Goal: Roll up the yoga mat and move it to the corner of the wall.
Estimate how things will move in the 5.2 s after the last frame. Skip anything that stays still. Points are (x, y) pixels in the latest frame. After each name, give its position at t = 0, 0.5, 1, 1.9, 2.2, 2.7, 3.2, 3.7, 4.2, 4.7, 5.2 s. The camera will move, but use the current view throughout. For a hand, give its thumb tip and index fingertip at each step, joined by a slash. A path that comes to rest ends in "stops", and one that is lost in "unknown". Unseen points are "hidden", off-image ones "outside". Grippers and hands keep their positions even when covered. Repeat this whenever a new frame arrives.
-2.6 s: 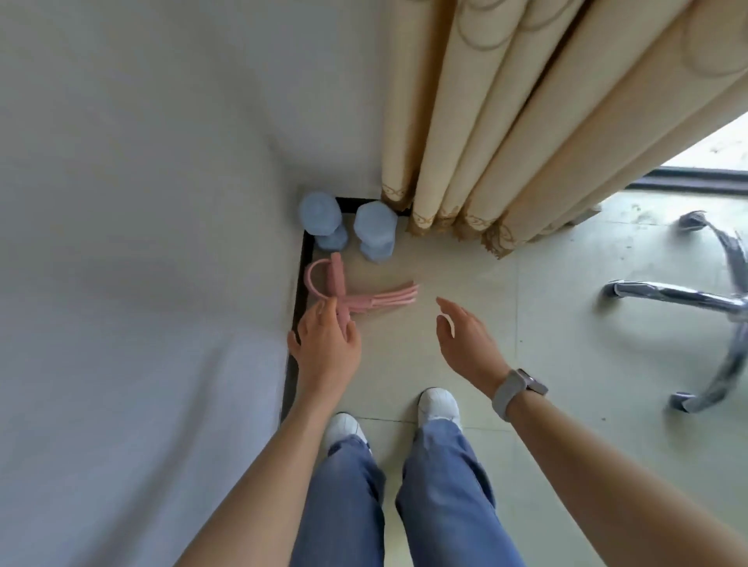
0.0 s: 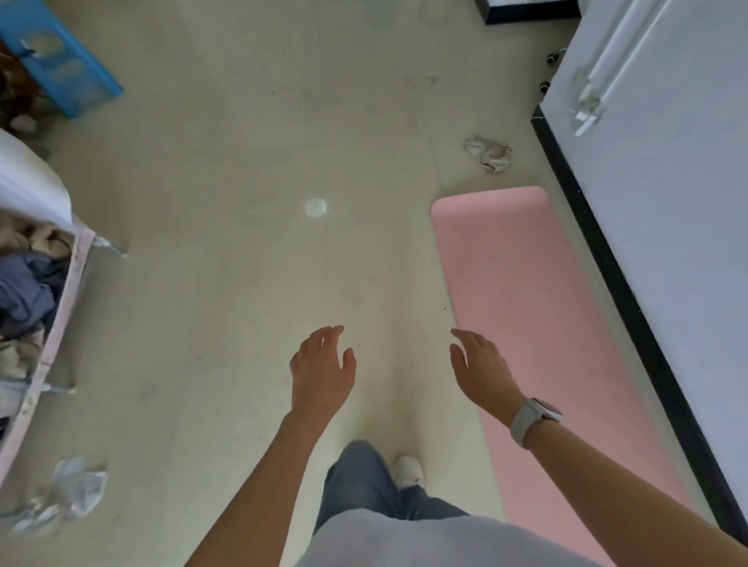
pink yoga mat: (543, 362) (543, 362) (543, 362) (543, 362) (543, 362) (543, 362) (509, 235) (510, 241) (509, 242) (513, 252) (516, 255)
left hand: (346, 348)/(339, 325) (320, 141)/(320, 133) (400, 39)/(403, 38) (523, 6)/(533, 16) (541, 63)/(549, 74) (507, 169)/(513, 181) (498, 203)/(501, 207) (506, 215)/(510, 219) (503, 213)/(502, 221) (500, 216)/(505, 229) (503, 227)/(510, 243)
right hand: (455, 346)/(454, 329) (413, 150)/(418, 151) (451, 75)/(457, 81) (490, 45)/(495, 58) (504, 88)/(507, 101) (490, 175)/(491, 184) (484, 200)/(482, 206) (475, 208)/(486, 222) (479, 213)/(486, 223) (488, 225)/(489, 239) (482, 226)/(494, 238)

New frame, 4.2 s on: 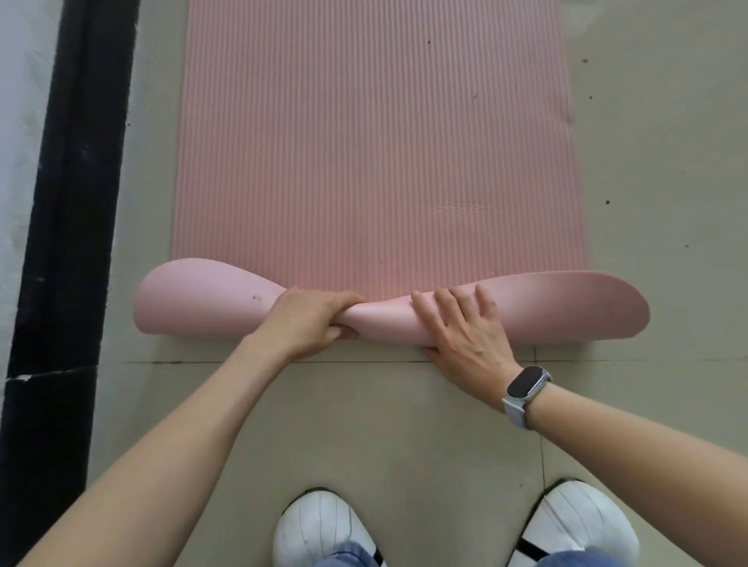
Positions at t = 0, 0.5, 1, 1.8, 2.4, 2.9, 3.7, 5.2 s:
pink yoga mat: (380, 187) (380, 153) (374, 142) (376, 86) (370, 33) (378, 31) outside outside
left hand: (357, 324)/(366, 295) (356, 336)/(365, 262) (373, 269)/(360, 214) (360, 213)/(356, 168) (358, 197)/(368, 129) (352, 168)/(386, 99) outside outside
right hand: (431, 354)/(423, 296) (417, 288)/(418, 250) (432, 295)/(413, 234) (431, 195)/(402, 138) (466, 174)/(431, 126) (433, 107)/(418, 48) outside outside

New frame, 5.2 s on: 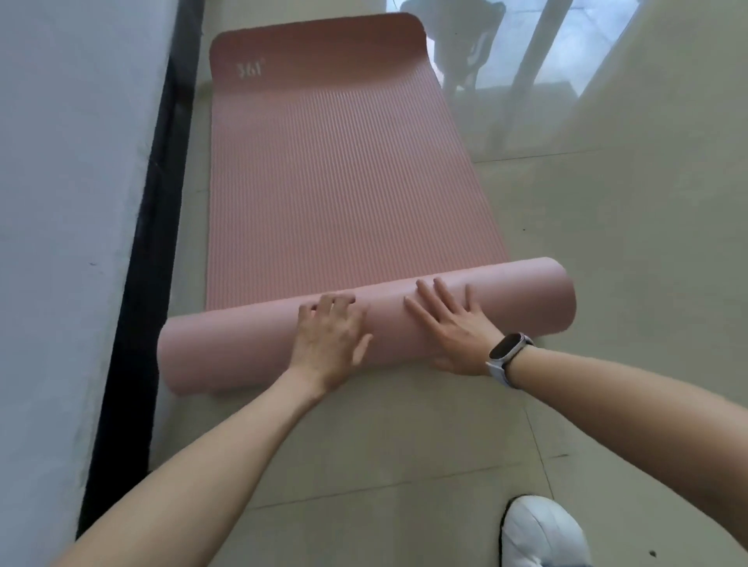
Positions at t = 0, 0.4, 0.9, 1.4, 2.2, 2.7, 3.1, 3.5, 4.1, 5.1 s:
pink yoga mat: (356, 257) (374, 206) (366, 158) (332, 117) (308, 43) (313, 15) (303, 2) (307, 7) outside outside
left hand: (363, 347)/(358, 305) (386, 276)/(369, 227) (369, 239)/(373, 202) (347, 135)/(334, 101) (299, 69)/(295, 47) (323, 36)/outside (371, 0)/outside (380, 25)/(379, 0) outside outside
right hand: (427, 360)/(408, 293) (462, 306)/(442, 259) (430, 203)/(426, 170) (371, 181)/(369, 147) (353, 72)/(341, 55) (333, 4)/outside (411, 6)/outside (412, 5)/(422, 6) outside outside

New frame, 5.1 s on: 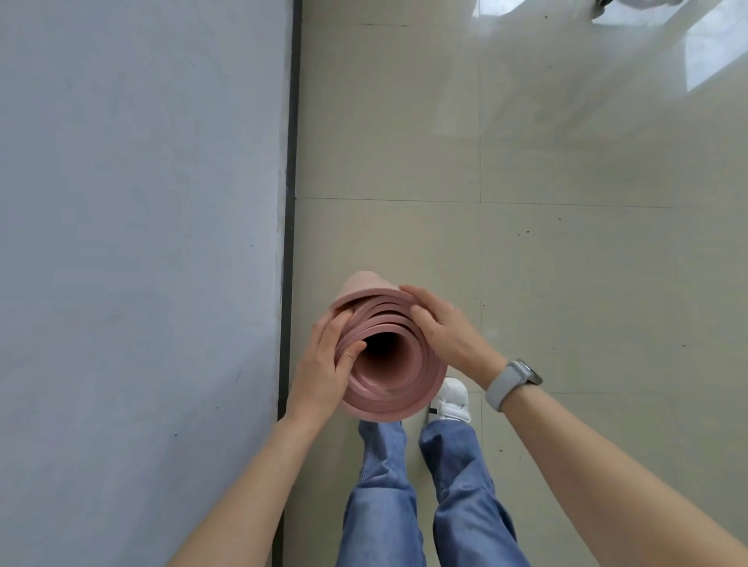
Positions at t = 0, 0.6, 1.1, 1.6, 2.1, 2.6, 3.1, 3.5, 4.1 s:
pink yoga mat: (382, 348) (364, 332) (404, 196) outside outside outside outside outside outside
left hand: (363, 338)/(354, 306) (347, 308)/(344, 262) (369, 173)/(347, 150) outside outside outside outside outside outside
right hand: (409, 307)/(397, 284) (386, 331)/(423, 283) (443, 177)/(474, 148) outside outside outside outside outside outside

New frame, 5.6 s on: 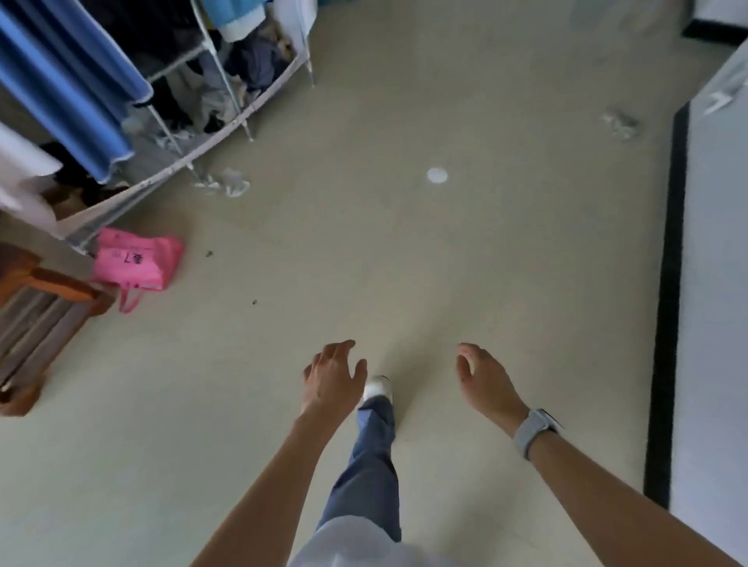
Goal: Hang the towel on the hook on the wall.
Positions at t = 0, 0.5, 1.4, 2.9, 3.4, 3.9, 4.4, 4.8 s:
beige towel: (622, 124) (622, 124) (622, 124) (622, 124) (624, 110) (685, 25) outside outside
left hand: (362, 358)/(351, 338) (454, 129)/(451, 124) outside (620, 70)/(619, 76) (614, 90)/(611, 96) (685, 10)/(689, 16) outside outside
right hand: (460, 359)/(457, 348) (521, 156)/(521, 158) (605, 17)/(604, 24) (630, 99)/(634, 103) (630, 112)/(629, 114) (685, 21)/(685, 20) outside outside

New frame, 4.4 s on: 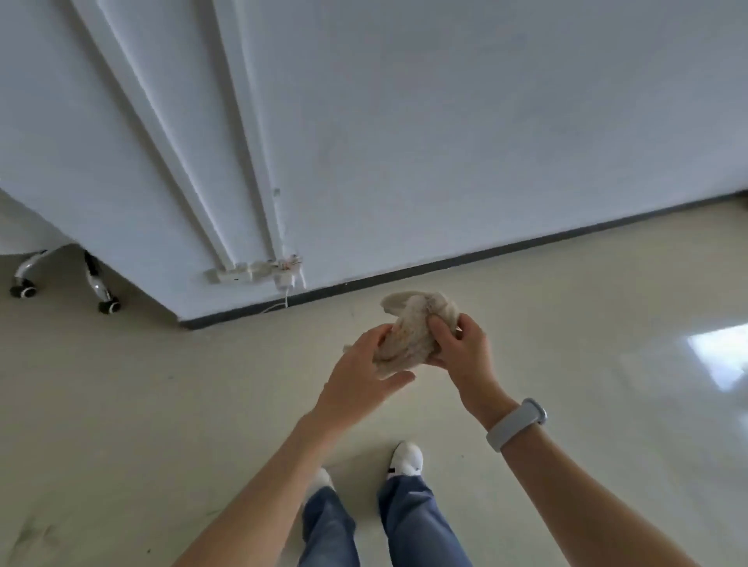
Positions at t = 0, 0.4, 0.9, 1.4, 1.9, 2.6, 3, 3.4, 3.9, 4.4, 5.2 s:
beige towel: (411, 331) (698, 398) outside outside outside outside outside outside outside outside outside
left hand: (418, 366)/(399, 324) (687, 357)/(694, 341) outside outside outside outside outside outside outside outside outside
right hand: (429, 317)/(430, 321) outside outside outside outside outside outside outside outside outside outside

